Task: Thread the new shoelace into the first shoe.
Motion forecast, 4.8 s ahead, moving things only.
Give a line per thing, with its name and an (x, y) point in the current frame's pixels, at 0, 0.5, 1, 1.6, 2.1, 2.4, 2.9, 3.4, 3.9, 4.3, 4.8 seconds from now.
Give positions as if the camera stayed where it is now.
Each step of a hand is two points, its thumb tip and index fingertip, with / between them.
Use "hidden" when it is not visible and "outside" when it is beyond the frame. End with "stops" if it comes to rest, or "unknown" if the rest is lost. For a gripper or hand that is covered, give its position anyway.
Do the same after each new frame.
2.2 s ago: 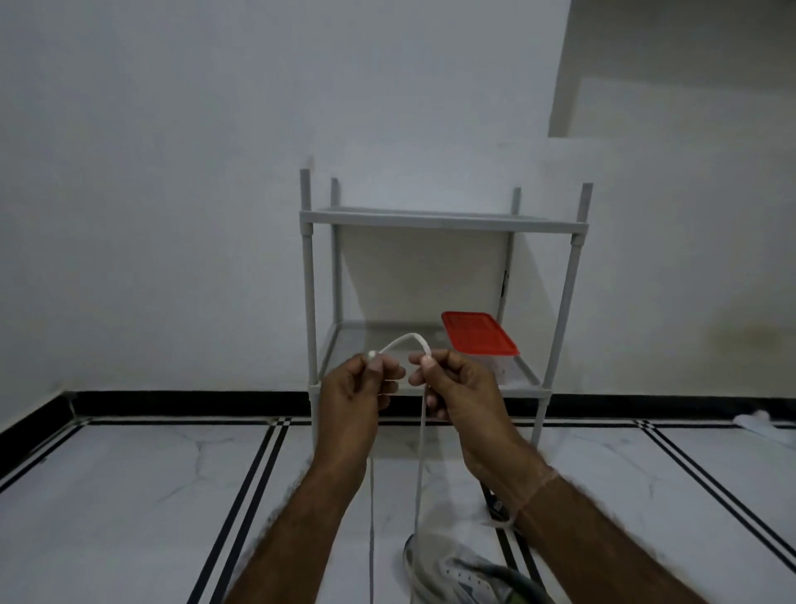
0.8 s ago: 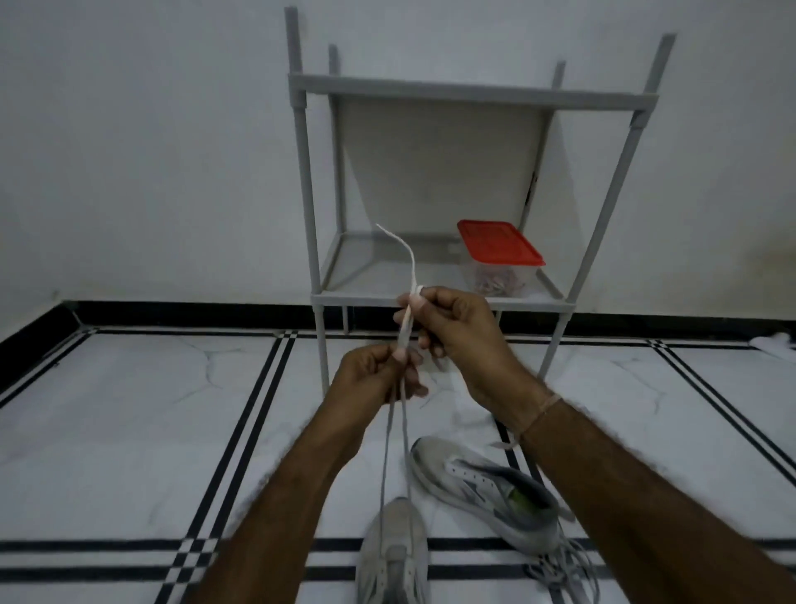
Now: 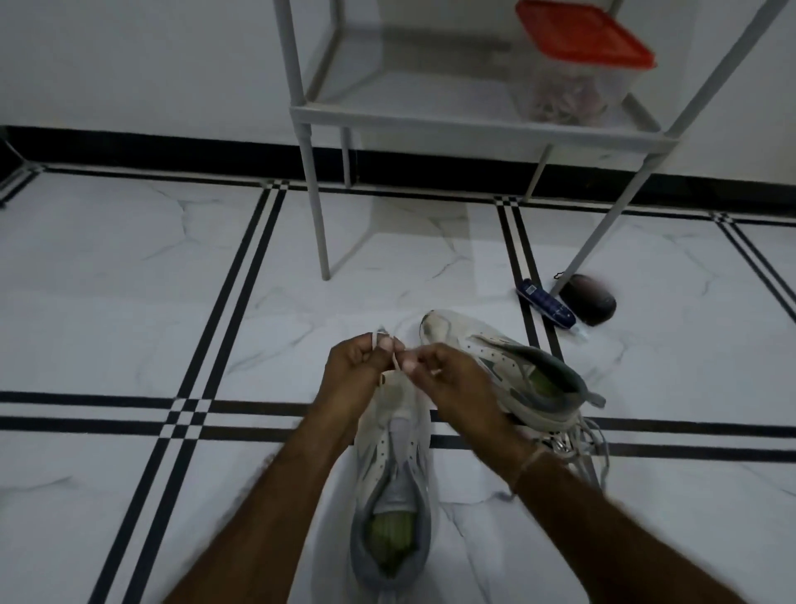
white shoelace: (392, 355) (394, 380) (380, 420) (391, 395) (409, 282) (420, 198) outside outside outside (434, 118) (415, 301)
left hand: (391, 336)/(405, 352) (380, 422)/(368, 433) (327, 394)/(370, 412) (381, 341)/(395, 354) (415, 153)/(443, 167) outside/(477, 8) outside outside outside outside (407, 199)/(422, 212)
right hand: (406, 367)/(406, 365) (416, 413)/(414, 425) (438, 404)/(427, 422) (437, 350)/(422, 363) (497, 145)/(458, 183) outside/(510, 6) outside outside outside outside (470, 204)/(441, 221)

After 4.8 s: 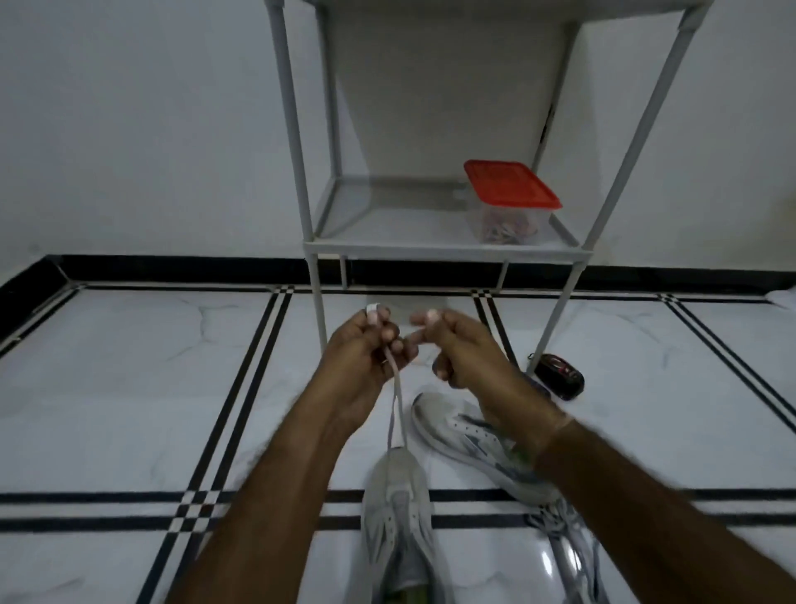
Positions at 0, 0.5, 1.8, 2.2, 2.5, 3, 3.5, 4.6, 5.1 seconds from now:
white shoelace: (397, 386) (383, 431) (449, 477) (436, 479) (450, 472) (438, 471) (437, 481) (410, 537) (408, 540)
white and grey sneaker: (400, 538) (400, 538) (400, 538) (400, 538) (400, 538) (400, 538) (400, 538) (419, 592) (426, 589)
left hand: (387, 313)/(397, 322) (383, 439)/(398, 454) (379, 473)/(357, 457) (403, 504)/(410, 523) (462, 469)/(471, 470) (434, 444)/(447, 452) (395, 486)/(402, 497) (405, 543)/(407, 543) (406, 549)/(410, 541)
right hand: (431, 314)/(413, 326) (404, 400)/(398, 402) (453, 436)/(441, 433) (485, 398)/(472, 396) (446, 430)/(435, 432) (436, 468)/(441, 489) (493, 462)/(489, 471) (423, 547)/(418, 545) (415, 543)/(415, 549)

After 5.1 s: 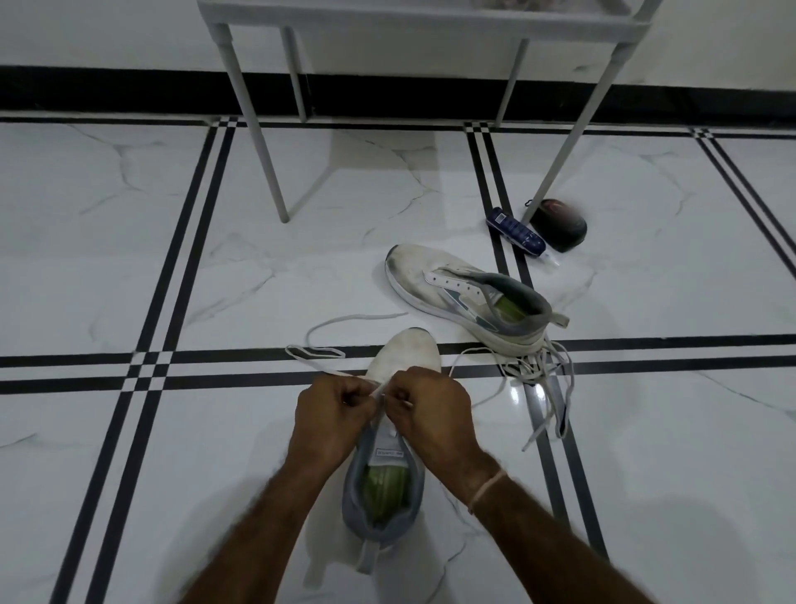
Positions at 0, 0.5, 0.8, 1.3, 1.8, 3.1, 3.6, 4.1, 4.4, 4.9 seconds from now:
white shoelace: (378, 391) (382, 385) (376, 386) (351, 372) (349, 376) (354, 394) (351, 334) (401, 328) (366, 333) (373, 351)
white and grey sneaker: (387, 446) (397, 438) (395, 437) (392, 414) (389, 415) (392, 421) stops
left hand: (376, 400)/(381, 392) (376, 392)/(376, 395) (365, 394)/(370, 397) (291, 366)/(293, 363) (270, 360)/(259, 364) (347, 365)/(345, 401) (354, 315)/(367, 322) (381, 330)/(366, 311) (319, 325)/(318, 358) (342, 341)/(343, 359)
right hand: (385, 395)/(385, 399) (401, 395)/(390, 385) (388, 395)/(390, 383) (399, 382)/(416, 389) (406, 374)/(426, 393) (411, 375)/(422, 384) (360, 332)/(363, 346) (412, 315)/(402, 315) (424, 322)/(414, 322) (415, 346)/(409, 347)

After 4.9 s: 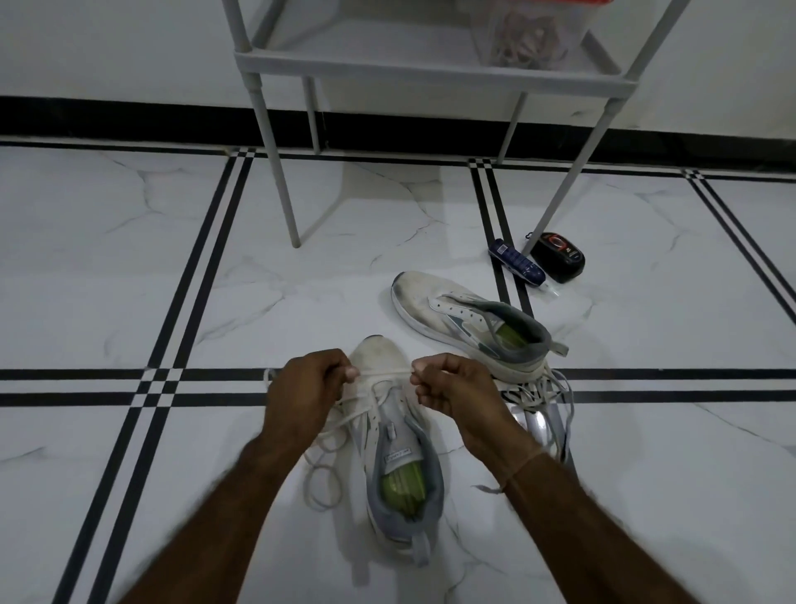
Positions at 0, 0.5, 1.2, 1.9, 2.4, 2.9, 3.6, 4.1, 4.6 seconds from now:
white shoelace: (379, 374) (388, 388) (398, 400) (395, 404) (396, 404) (393, 398) (390, 401) (404, 389) (396, 399)
left hand: (349, 363)/(350, 381) (385, 383)/(391, 385) (393, 401)/(389, 401) (397, 408)/(397, 409) (399, 406)/(385, 397) (396, 422)/(366, 377) (393, 427)/(352, 387) (392, 420)/(370, 414) (373, 423)/(374, 430)
right hand: (420, 370)/(414, 371) (397, 379)/(409, 380) (416, 411)/(403, 405) (411, 409)/(410, 417) (401, 409)/(414, 415) (390, 402)/(405, 408) (396, 412)/(417, 419) (432, 356)/(450, 327) (413, 379)/(400, 357)

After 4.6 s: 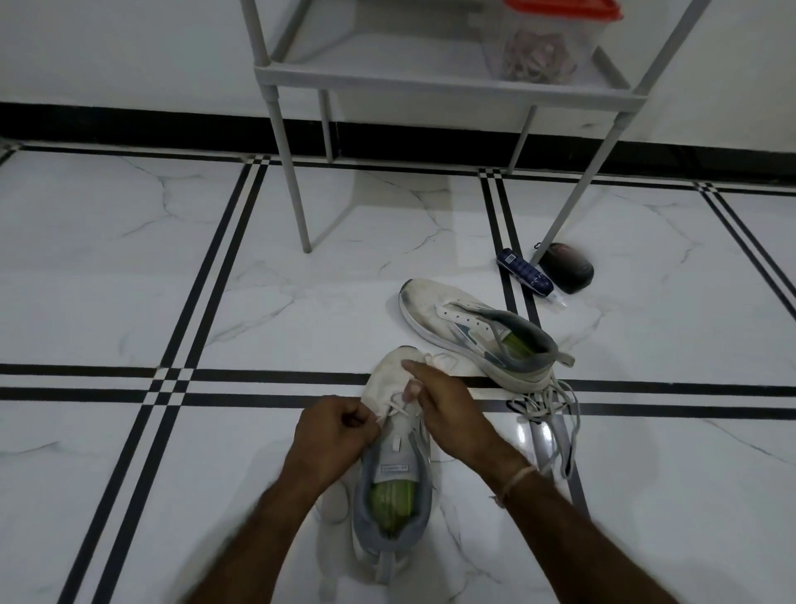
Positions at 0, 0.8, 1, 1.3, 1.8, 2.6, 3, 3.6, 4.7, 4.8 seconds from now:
white shoelace: (400, 405) (384, 412) (379, 419) (380, 416) (386, 417) (349, 410) (342, 391) (350, 402) (362, 396) (367, 381)
white and grey sneaker: (394, 458) (393, 458) (392, 458) (391, 459) (396, 458) (394, 435) (400, 433) (403, 432) (404, 436) (405, 442)
left hand: (376, 428)/(377, 435) (369, 427)/(377, 434) (370, 424)/(377, 429) (371, 424)/(378, 428) (373, 421)/(378, 429) (285, 367)/(293, 379) (261, 362)/(254, 365) (307, 377)/(291, 383) (360, 390)/(354, 400) (364, 366)/(361, 373)
right hand: (417, 386)/(405, 363) (395, 401)/(397, 405) (391, 416)/(385, 415) (387, 414)/(384, 417) (387, 428)/(388, 418) (410, 414)/(432, 422) (420, 411)/(441, 423) (423, 404)/(436, 415) (408, 393)/(423, 384) (376, 401)/(385, 368)

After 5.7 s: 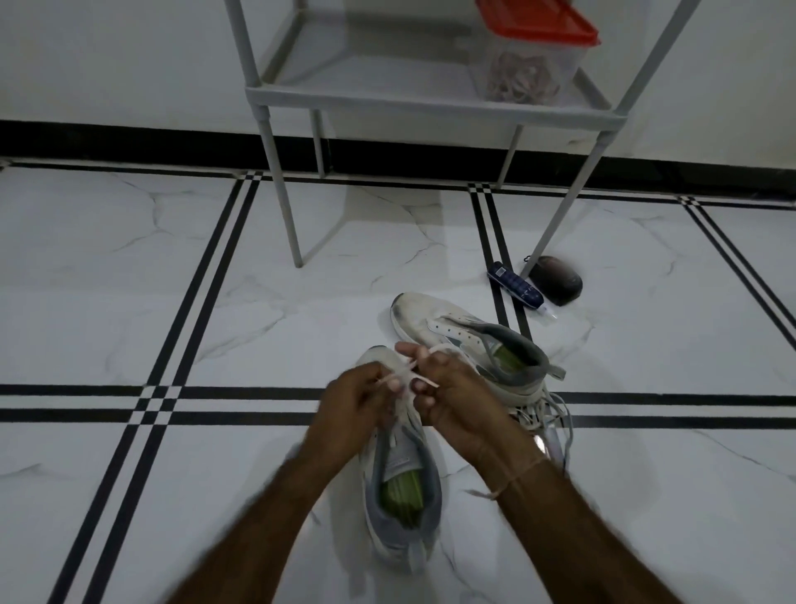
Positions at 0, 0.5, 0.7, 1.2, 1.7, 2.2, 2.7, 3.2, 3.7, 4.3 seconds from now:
white shoelace: (400, 376) (396, 385) (384, 397) (395, 404) (395, 420) (394, 425) (418, 421) (426, 416) (428, 406) (402, 404)
white and grey sneaker: (399, 458) (399, 458) (399, 458) (399, 458) (395, 458) (396, 462) (387, 462) (383, 464) (381, 463) (388, 458)
left hand: (398, 373)/(401, 383) (404, 384)/(402, 382) (364, 386)/(365, 398) (392, 402)/(394, 399) (400, 422)/(396, 419) (402, 422)/(397, 425) (404, 433)/(390, 440) (395, 442)/(367, 409) (367, 455)/(351, 447) (378, 439)/(367, 439)
right hand: (416, 352)/(394, 353) (403, 377)/(401, 379) (416, 392)/(409, 391) (411, 402)/(406, 402) (419, 429)/(409, 424) (408, 428)/(400, 431) (497, 359)/(492, 365) (542, 332)/(532, 345) (478, 366)/(470, 370) (411, 382)/(410, 377)

